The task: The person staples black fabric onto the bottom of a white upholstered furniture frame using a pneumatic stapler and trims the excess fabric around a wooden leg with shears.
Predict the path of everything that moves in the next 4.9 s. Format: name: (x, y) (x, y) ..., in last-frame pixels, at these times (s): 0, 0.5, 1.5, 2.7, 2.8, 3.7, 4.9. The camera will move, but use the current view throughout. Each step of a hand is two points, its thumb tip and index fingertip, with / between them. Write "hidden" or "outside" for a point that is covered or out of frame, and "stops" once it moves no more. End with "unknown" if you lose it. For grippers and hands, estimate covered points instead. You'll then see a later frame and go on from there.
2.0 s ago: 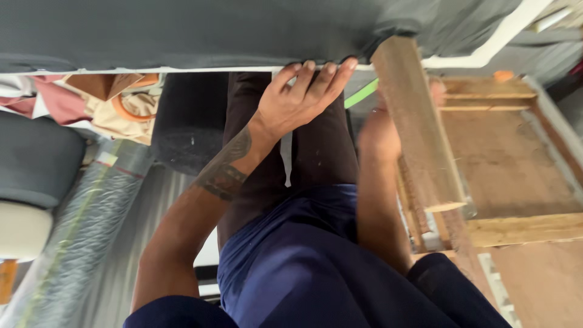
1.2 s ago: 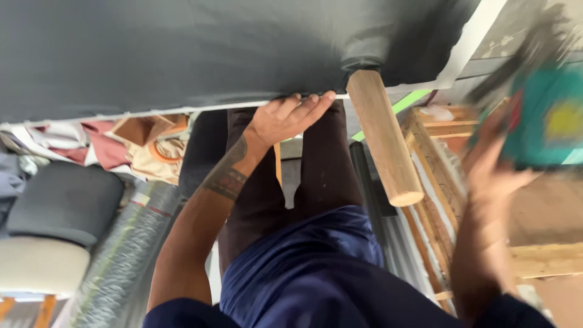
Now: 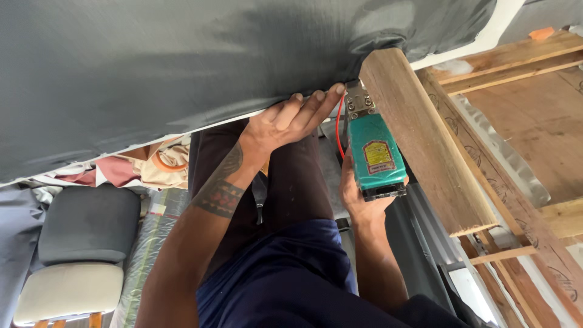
teal pneumatic stapler: (373, 150) (367, 149) (383, 164) (335, 157) (336, 156) (291, 169) (257, 186)
black fabric sheet: (200, 62) (204, 54) (176, 63) (179, 56) (179, 56) (88, 54) (53, 73)
left hand: (316, 98)/(340, 88) (316, 99)/(339, 91) (310, 110)/(331, 91) (292, 107)/(305, 98) (292, 107)/(306, 98) (234, 118)/(251, 104) (212, 132)/(215, 120)
right hand: (346, 153)/(353, 149) (343, 159)/(358, 152) (355, 164)/(364, 159) (315, 163)/(324, 158) (314, 161)/(322, 159) (274, 182)/(284, 174) (242, 193)/(254, 182)

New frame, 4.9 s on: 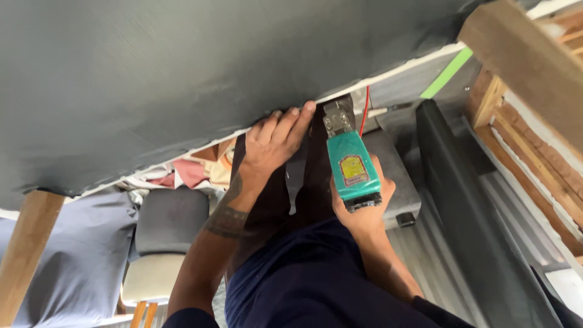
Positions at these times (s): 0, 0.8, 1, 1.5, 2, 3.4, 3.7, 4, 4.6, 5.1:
teal pneumatic stapler: (351, 164) (344, 160) (340, 145) (423, 158) (331, 137) (395, 149) (444, 184) (506, 169) outside outside
black fabric sheet: (191, 73) (198, 77) (184, 77) (121, 37) (156, 109) hidden hidden hidden hidden hidden
left hand: (304, 118)/(311, 104) (297, 119)/(313, 109) (296, 118)/(314, 102) (208, 199)/(183, 181) (282, 127)/(262, 109) (249, 171)/(227, 151) (184, 228)/(160, 212) (233, 253)/(224, 243) (323, 245)/(300, 219) outside
right hand: (337, 171)/(348, 160) (327, 167)/(339, 154) (326, 171)/(338, 158) (413, 212)/(426, 202) (317, 195)/(327, 183) (384, 206)/(397, 192) (431, 242)/(440, 243) (484, 240)/(487, 236) outside outside

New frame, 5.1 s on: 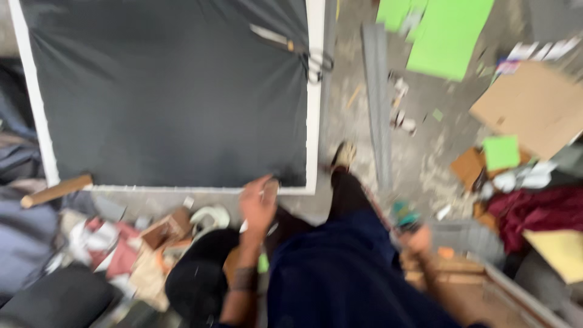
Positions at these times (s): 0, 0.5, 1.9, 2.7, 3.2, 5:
teal pneumatic stapler: (403, 219) (575, 122) (275, 109) stops
black fabric sheet: (173, 93) (173, 93) (173, 93) (221, 81) (191, 93) (191, 93)
white upholstered furniture frame with wooden legs: (173, 98) (173, 98) (173, 98) (231, 83) (204, 95) (204, 95)
left hand: (270, 187)/(268, 176) (399, 185)/(387, 150) (269, 151)/(244, 156) (297, 198)/(292, 193) (288, 201)/(292, 215) (247, 185)/(229, 197)
right hand: (388, 221)/(392, 207) outside outside outside (324, 48)/(320, 34) (378, 35)/(376, 31)

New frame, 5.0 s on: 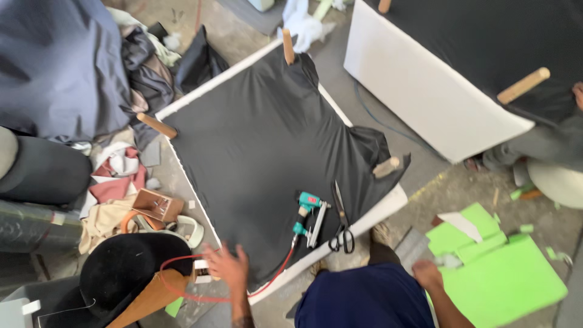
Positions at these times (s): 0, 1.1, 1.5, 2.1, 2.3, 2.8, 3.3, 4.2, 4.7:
black fabric sheet: (269, 164) (269, 164) (284, 157) (301, 179) (310, 188) (334, 186) (343, 183) (348, 177) (348, 176)
left hand: (240, 247)/(223, 240) (385, 187)/(377, 184) (372, 145)/(350, 140) (365, 159)/(364, 162) (373, 171)/(375, 179) (371, 177)/(358, 179) (373, 180)/(360, 180) (388, 189)/(371, 184) (392, 184)/(373, 181)
right hand: (404, 258)/(406, 254) (428, 155)/(425, 154) (366, 138)/(363, 134) (354, 160)/(346, 157) (356, 166)/(347, 162) (354, 177)/(349, 175) (359, 172)/(354, 172) (370, 161)/(369, 160) (372, 166)/(372, 164)

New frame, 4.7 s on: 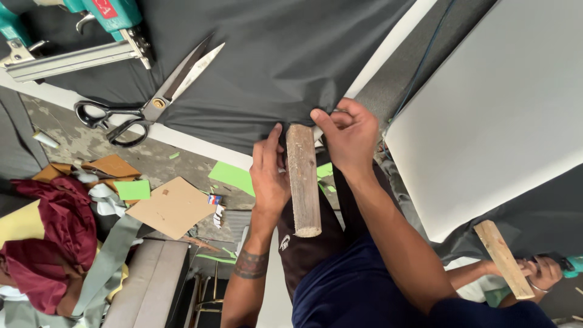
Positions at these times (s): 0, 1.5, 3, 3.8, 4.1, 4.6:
black fabric sheet: (260, 64) (218, 69) (301, 93) (308, 89) (301, 94) (292, 92)
left hand: (292, 157)/(280, 125) (321, 119)/(330, 116) (325, 122)/(325, 117) (333, 111)/(335, 104) (327, 130)/(333, 130) (327, 114)/(338, 116)
right hand: (314, 112)/(321, 107) (326, 120)/(339, 101) (327, 96)/(349, 85) (329, 91)/(349, 81) (335, 90)/(354, 78) (341, 99)/(358, 78)

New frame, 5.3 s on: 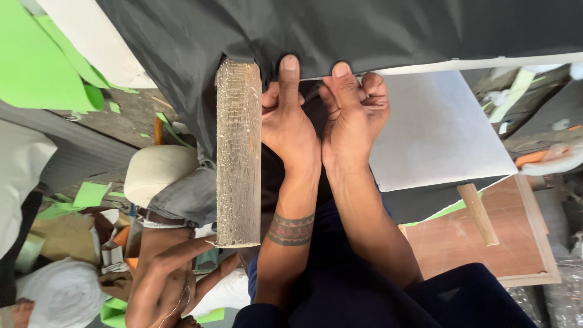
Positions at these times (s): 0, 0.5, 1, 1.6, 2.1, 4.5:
black fabric sheet: (328, 36) (372, 14) outside (434, 82) (427, 102) (505, 4)
left hand: (290, 61)/(294, 103) (275, 62)/(280, 79) (265, 94)/(263, 75) (291, 68)/(280, 57) (286, 79)/(271, 80) (255, 77)/(238, 81)
right hand: (345, 67)/(362, 87) (344, 80)/(361, 98) (329, 55)/(333, 59) (314, 39)/(289, 50) (311, 37)/(300, 39) (312, 53)/(301, 57)

